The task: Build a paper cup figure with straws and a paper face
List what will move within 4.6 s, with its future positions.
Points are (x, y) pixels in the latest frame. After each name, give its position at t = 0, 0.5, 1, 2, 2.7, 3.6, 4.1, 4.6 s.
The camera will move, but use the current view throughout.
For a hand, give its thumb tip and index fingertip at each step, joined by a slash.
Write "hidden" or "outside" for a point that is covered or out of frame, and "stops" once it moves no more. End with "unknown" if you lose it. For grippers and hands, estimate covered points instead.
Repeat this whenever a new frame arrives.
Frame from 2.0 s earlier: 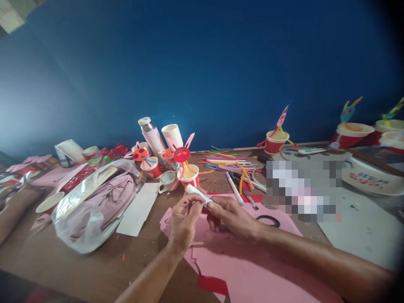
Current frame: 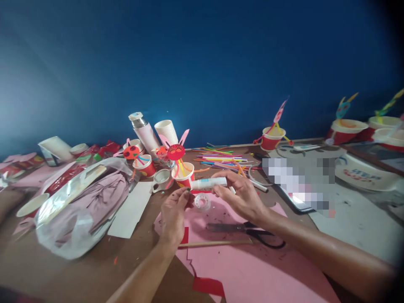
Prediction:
white and blue glue stick: (208, 183) (203, 192) (204, 192) (206, 196) (210, 188) (210, 197) (207, 193) (210, 183)
left hand: (190, 191)/(189, 189) (191, 195)/(191, 188) (193, 199)/(195, 190) (193, 201)/(193, 186) (189, 194)/(191, 184) (196, 200)/(201, 194) (191, 193)/(193, 194) (186, 190)/(188, 189)
right hand: (216, 186)/(211, 181) (209, 201)/(201, 187) (210, 200)/(205, 188) (212, 202)/(203, 193) (221, 195)/(212, 185) (218, 202)/(206, 195) (216, 202)/(207, 190) (218, 187)/(218, 184)

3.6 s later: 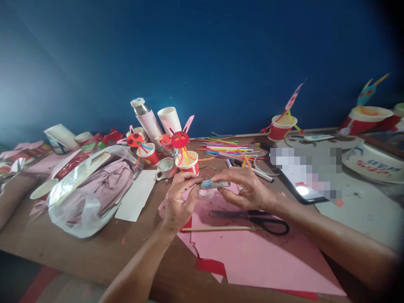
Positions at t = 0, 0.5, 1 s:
white and blue glue stick: (215, 184) (211, 180) (214, 171)
left hand: (200, 187)/(205, 182) (195, 180)/(197, 181) (190, 178)/(192, 176)
right hand: (223, 190)/(211, 182) (221, 189)/(211, 177) (222, 176)/(222, 172)

